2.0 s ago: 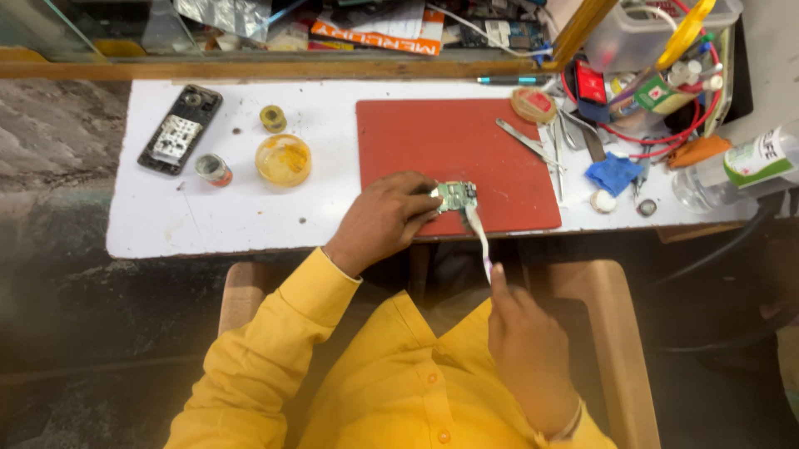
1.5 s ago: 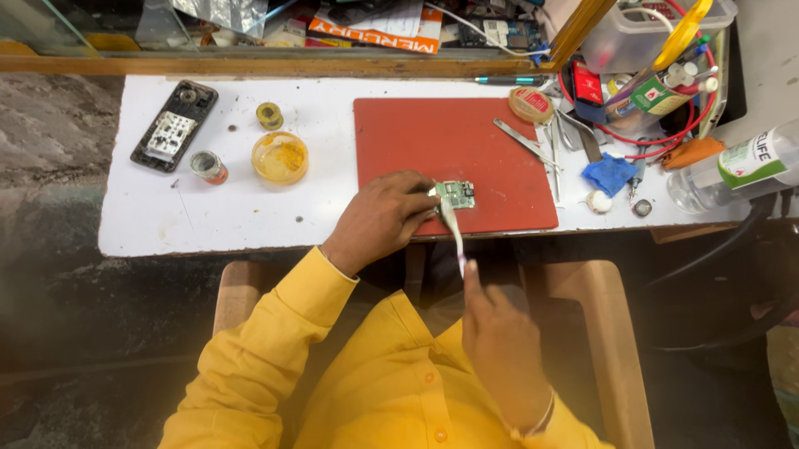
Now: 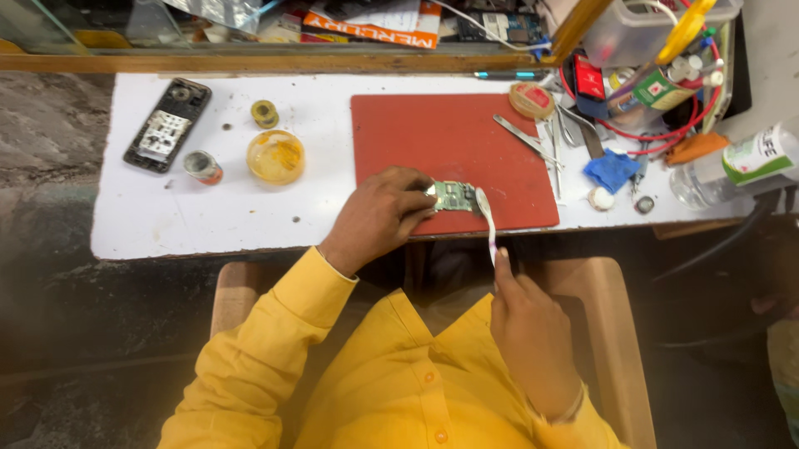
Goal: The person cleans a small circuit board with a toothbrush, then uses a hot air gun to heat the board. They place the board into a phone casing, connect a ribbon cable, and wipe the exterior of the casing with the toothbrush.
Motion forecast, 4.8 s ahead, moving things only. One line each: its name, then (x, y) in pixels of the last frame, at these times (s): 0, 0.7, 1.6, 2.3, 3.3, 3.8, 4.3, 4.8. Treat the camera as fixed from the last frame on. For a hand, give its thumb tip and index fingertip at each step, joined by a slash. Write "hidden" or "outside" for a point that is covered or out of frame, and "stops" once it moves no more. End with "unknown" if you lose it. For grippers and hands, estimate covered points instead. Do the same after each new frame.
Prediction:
white and purple toothbrush: (492, 243) (492, 229) (464, 225) (480, 251) (482, 245) (462, 242) (470, 252) (468, 249)
right hand: (498, 292)/(498, 253) (505, 264)/(493, 230) (470, 274)/(469, 236) (493, 302)/(490, 260) (495, 292)/(492, 251) (476, 288)/(469, 247) (475, 303)/(476, 259) (474, 302)/(476, 259)

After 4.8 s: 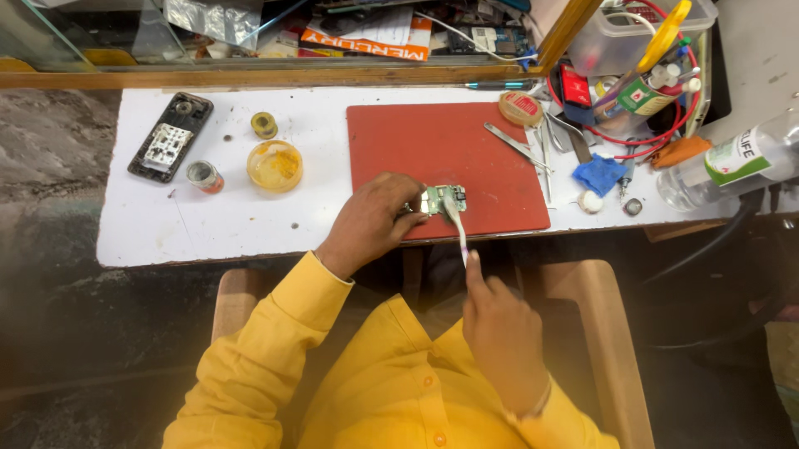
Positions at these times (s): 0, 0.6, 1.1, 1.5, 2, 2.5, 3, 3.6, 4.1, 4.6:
white and purple toothbrush: (463, 247) (462, 224) (460, 224) (480, 249) (517, 244) (565, 151) (552, 156) stops
left hand: (423, 217)/(418, 200) (423, 223)/(420, 204) (422, 222)/(418, 203) (422, 220)/(416, 206) (420, 221)/(413, 207) (422, 219)/(411, 176) (421, 219)/(413, 185) (423, 216)/(413, 185) (424, 217)/(415, 182) (423, 212)/(419, 180)
right hand: (470, 298)/(471, 256) (469, 274)/(471, 234) (467, 276)/(472, 235) (487, 299)/(486, 257) (530, 287)/(531, 251) (559, 161)/(576, 130) (650, 206)/(685, 176) outside (716, 218)/(718, 211) (470, 216)/(461, 174)

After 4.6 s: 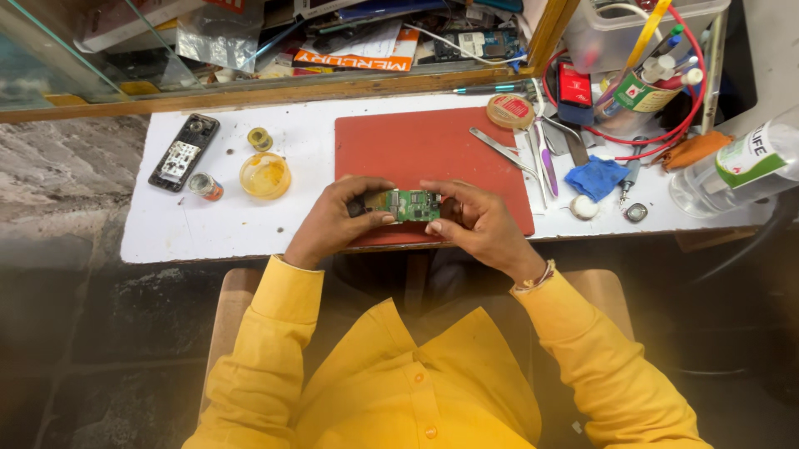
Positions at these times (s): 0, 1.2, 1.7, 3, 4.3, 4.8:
right hand: (434, 224)/(424, 181) (450, 200)/(436, 183) (451, 198)/(435, 185) (442, 206)/(434, 182) outside outside

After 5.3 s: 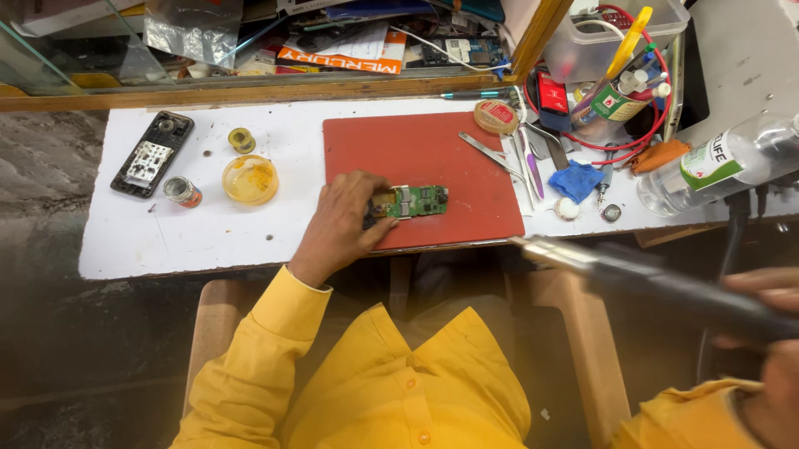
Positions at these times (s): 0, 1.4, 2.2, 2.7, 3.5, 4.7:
black hot air gun with hose: hidden (546, 253) (544, 267) (525, 281) (559, 266) (531, 252)
left hand: (393, 223)/(385, 188) (393, 226)/(388, 193) (393, 225)/(387, 191) (303, 193)/(384, 159) (392, 222)/(377, 182) (390, 223)/(378, 189)

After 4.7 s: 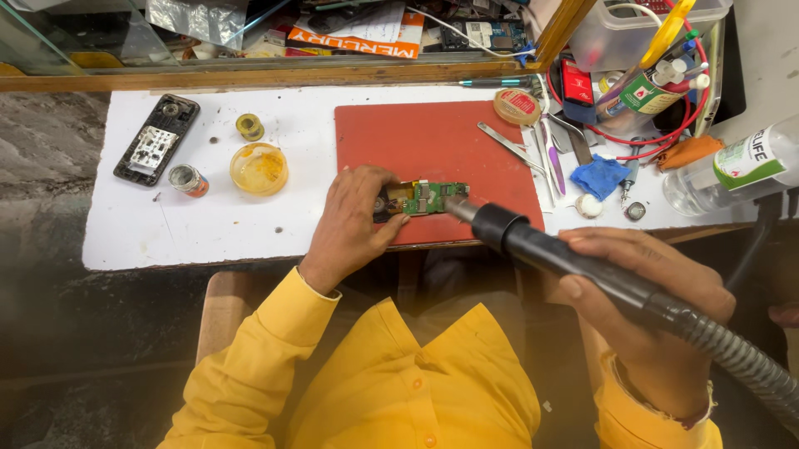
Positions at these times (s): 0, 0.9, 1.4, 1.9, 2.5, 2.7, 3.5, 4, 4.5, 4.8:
right hand: (567, 277)/(582, 240) (567, 280)/(583, 240) (574, 262)/(592, 226) (573, 276)/(583, 240) (570, 265)/(585, 227) (557, 276)/(571, 237) (564, 280)/(578, 240) stops

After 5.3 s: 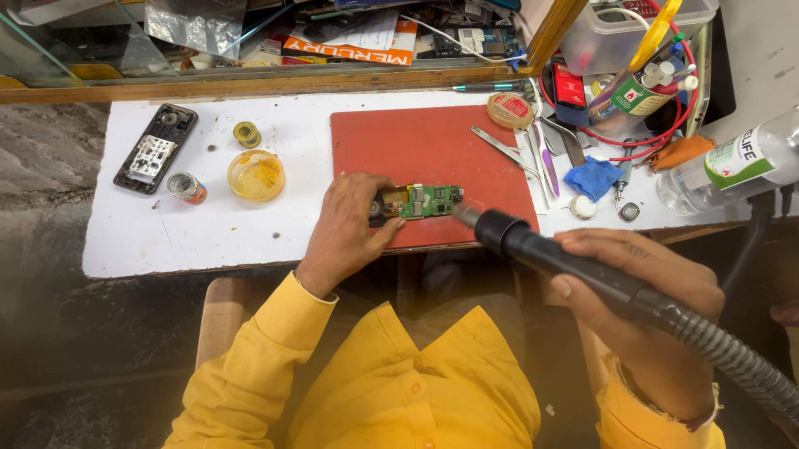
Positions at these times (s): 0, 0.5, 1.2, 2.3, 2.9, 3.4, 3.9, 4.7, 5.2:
black hot air gun with hose: (568, 264) (569, 275) (570, 275) (578, 284) hidden hidden hidden outside hidden
left hand: (400, 221)/(390, 188) (399, 222)/(390, 188) (400, 221)/(390, 187) (396, 221)/(386, 186) (412, 215)/(403, 175) (442, 251)/(447, 195) (439, 233)/(426, 173) (426, 221)/(410, 181) (413, 218)/(400, 180)
right hand: (560, 278)/(574, 240) (557, 286)/(572, 243) (557, 285)/(573, 245) (564, 295)/(577, 252) unknown

